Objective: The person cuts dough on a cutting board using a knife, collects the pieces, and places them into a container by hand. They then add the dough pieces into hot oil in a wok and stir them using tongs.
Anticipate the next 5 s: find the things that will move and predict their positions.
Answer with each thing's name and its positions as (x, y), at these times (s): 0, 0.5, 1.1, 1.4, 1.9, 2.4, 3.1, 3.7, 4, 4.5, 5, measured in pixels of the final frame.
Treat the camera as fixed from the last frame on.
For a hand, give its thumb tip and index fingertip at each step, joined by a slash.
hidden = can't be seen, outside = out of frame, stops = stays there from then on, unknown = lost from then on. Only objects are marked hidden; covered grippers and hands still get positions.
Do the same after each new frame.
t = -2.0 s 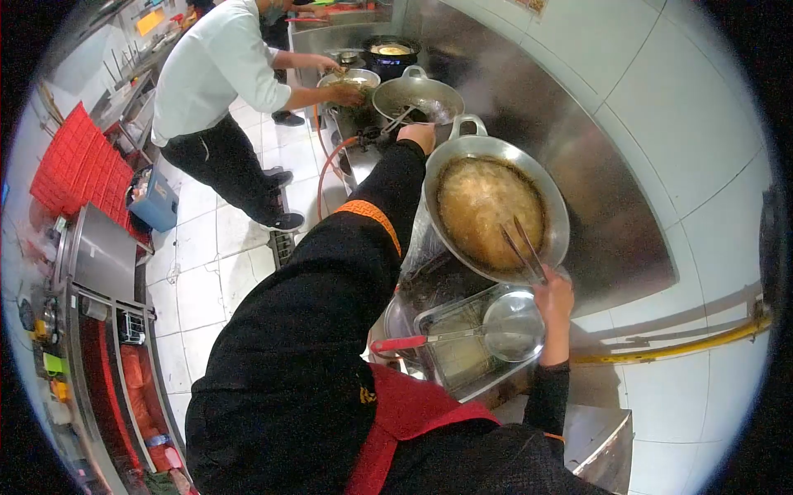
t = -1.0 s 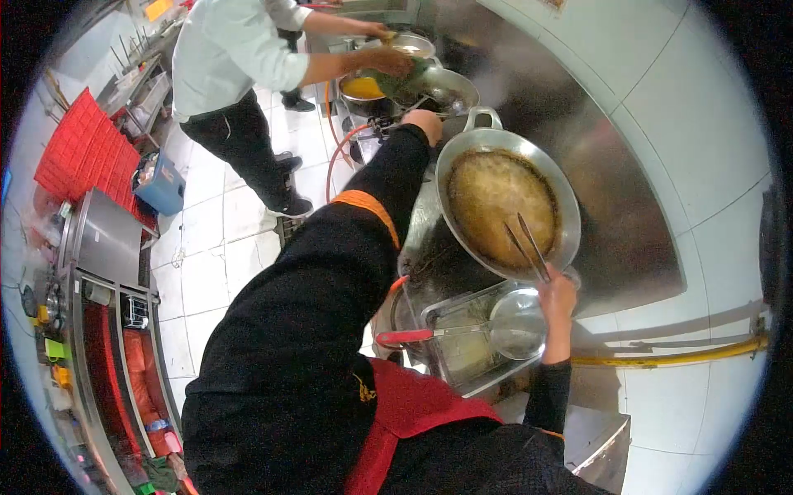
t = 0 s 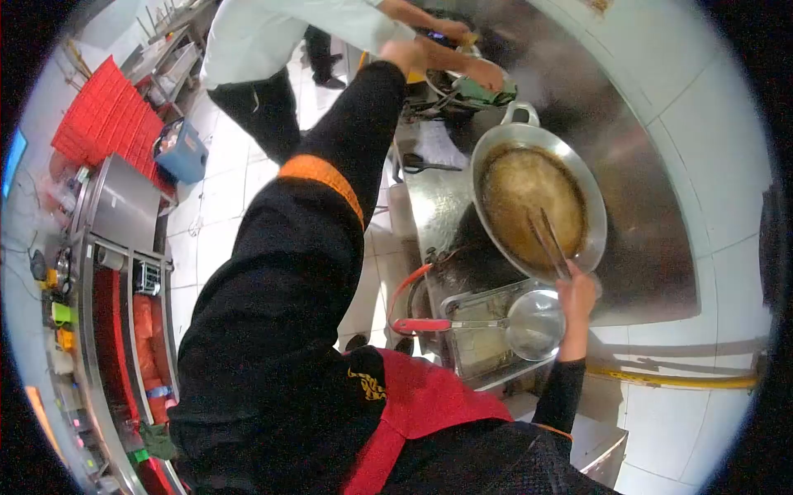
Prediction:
metal tongs: (550, 244) (550, 241) (557, 240) (540, 232) (542, 237) (538, 231) (534, 231) (534, 241) (528, 239) (533, 246) (532, 248)
left hand: (417, 65)/(413, 57) (398, 27)/(395, 19) (315, 343)/(308, 339) (303, 328)/(301, 324) (319, 320)/(317, 314) (316, 320)/(314, 317) (317, 286)/(315, 278) (307, 329)/(306, 325) (313, 323)/(311, 320) stops
right hand: (562, 285)/(571, 262) (562, 278)/(572, 257) (566, 280)/(574, 255) (551, 273)/(559, 248) (552, 279)/(559, 254) (548, 274)/(558, 248) (545, 276)/(554, 249) (541, 282)/(553, 259) (536, 280)/(547, 257) (541, 287)/(553, 262) (539, 286)/(551, 263)

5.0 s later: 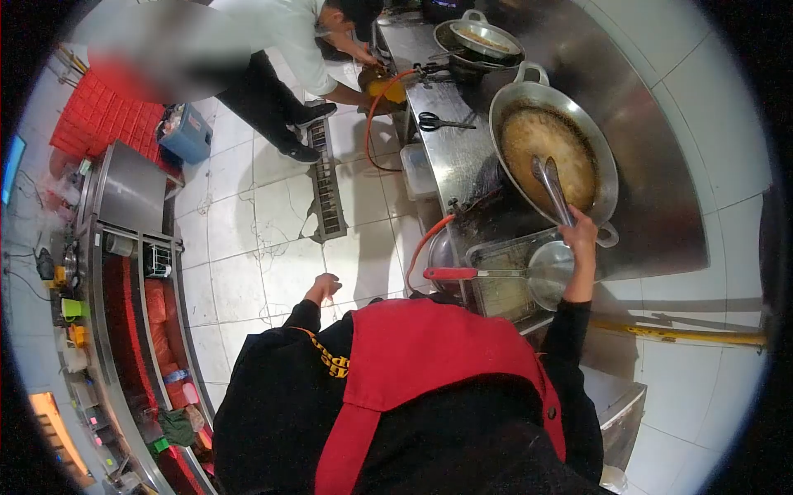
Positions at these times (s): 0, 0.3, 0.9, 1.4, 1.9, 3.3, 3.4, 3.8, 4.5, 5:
metal tongs: (554, 192) (553, 192) (548, 194) (550, 193) (553, 197) (563, 203) (559, 192) (564, 164) (577, 177) (552, 172)
left hand: (341, 285)/(337, 281) (341, 287)/(338, 284) (340, 289)/(336, 286) (339, 290)/(337, 287) (343, 290)/(339, 287) (341, 296)/(342, 287) (342, 298)/(340, 291) (334, 309)/(331, 304) (340, 299)/(337, 295) (338, 298)/(335, 291)
right hand: (563, 227)/(572, 206) (562, 229)/(572, 207) (561, 230)/(569, 208) (561, 230)/(570, 210) (564, 234)/(573, 213) (587, 226)/(581, 208) (579, 214)/(574, 200) (571, 176)/(575, 171) (581, 191)/(587, 189) (572, 198)/(565, 181)

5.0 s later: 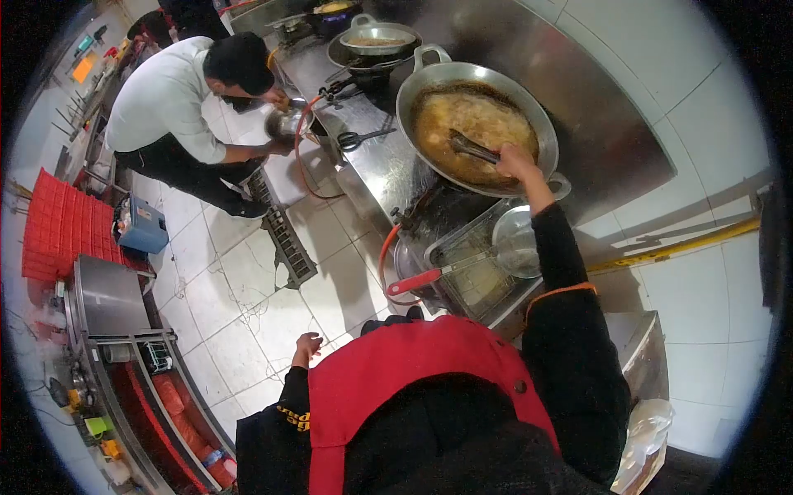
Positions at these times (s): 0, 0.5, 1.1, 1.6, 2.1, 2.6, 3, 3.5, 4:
metal tongs: (476, 148) (479, 161) (518, 124) (502, 148) (490, 153) (503, 171) (501, 132) (514, 138) (478, 148)
right hand: (504, 166)/(493, 151) (503, 169)/(501, 162) (527, 138)/(534, 129) (514, 163)/(515, 156) (532, 170)/(513, 151) (528, 173)/(529, 167) (519, 146)/(523, 137) (522, 154)/(527, 148) (502, 162)/(495, 149)

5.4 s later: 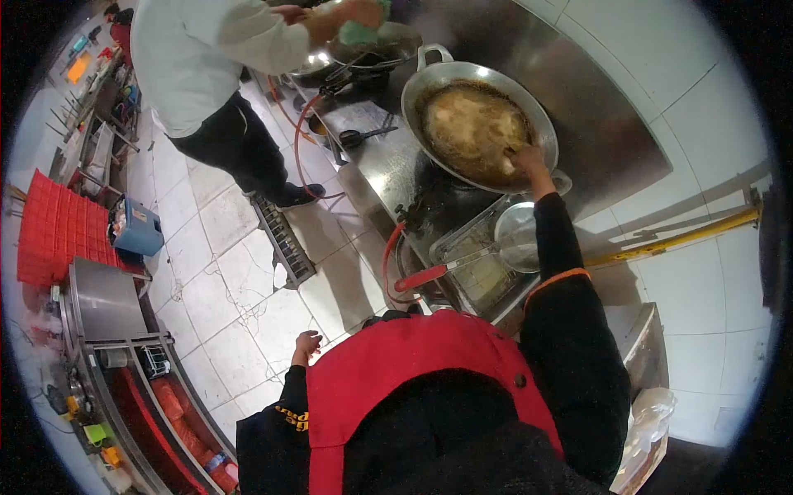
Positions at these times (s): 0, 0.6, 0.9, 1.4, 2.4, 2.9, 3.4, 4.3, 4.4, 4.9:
metal tongs: (511, 155) (475, 144) (480, 157) (492, 130) (478, 145) (538, 141) (495, 157) (501, 160) (506, 157) (532, 140)
right hand: (514, 158)/(520, 157) (502, 154)/(493, 143) (515, 167)/(502, 154) (508, 141)/(513, 134) (498, 156)/(493, 146) (542, 154)/(550, 148) (508, 176)/(508, 169) (524, 171)/(526, 161) (529, 166)/(533, 157) (540, 154)/(549, 151)

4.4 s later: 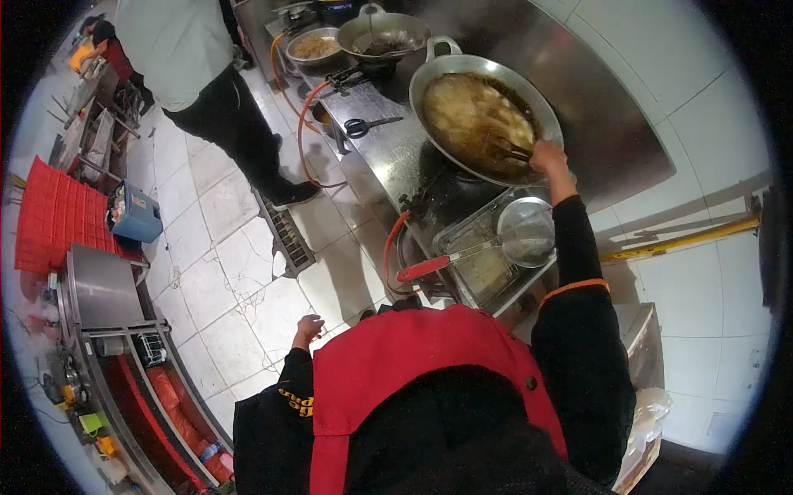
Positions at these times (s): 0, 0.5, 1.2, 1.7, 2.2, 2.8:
metal tongs: (513, 151) (539, 135) (489, 144) (476, 138) (513, 130) (506, 161)
right hand: (536, 161)/(540, 152) (546, 150)/(555, 147) (505, 156)/(504, 147) (501, 157)/(498, 144) (521, 140)/(526, 139) (525, 178)/(524, 171)

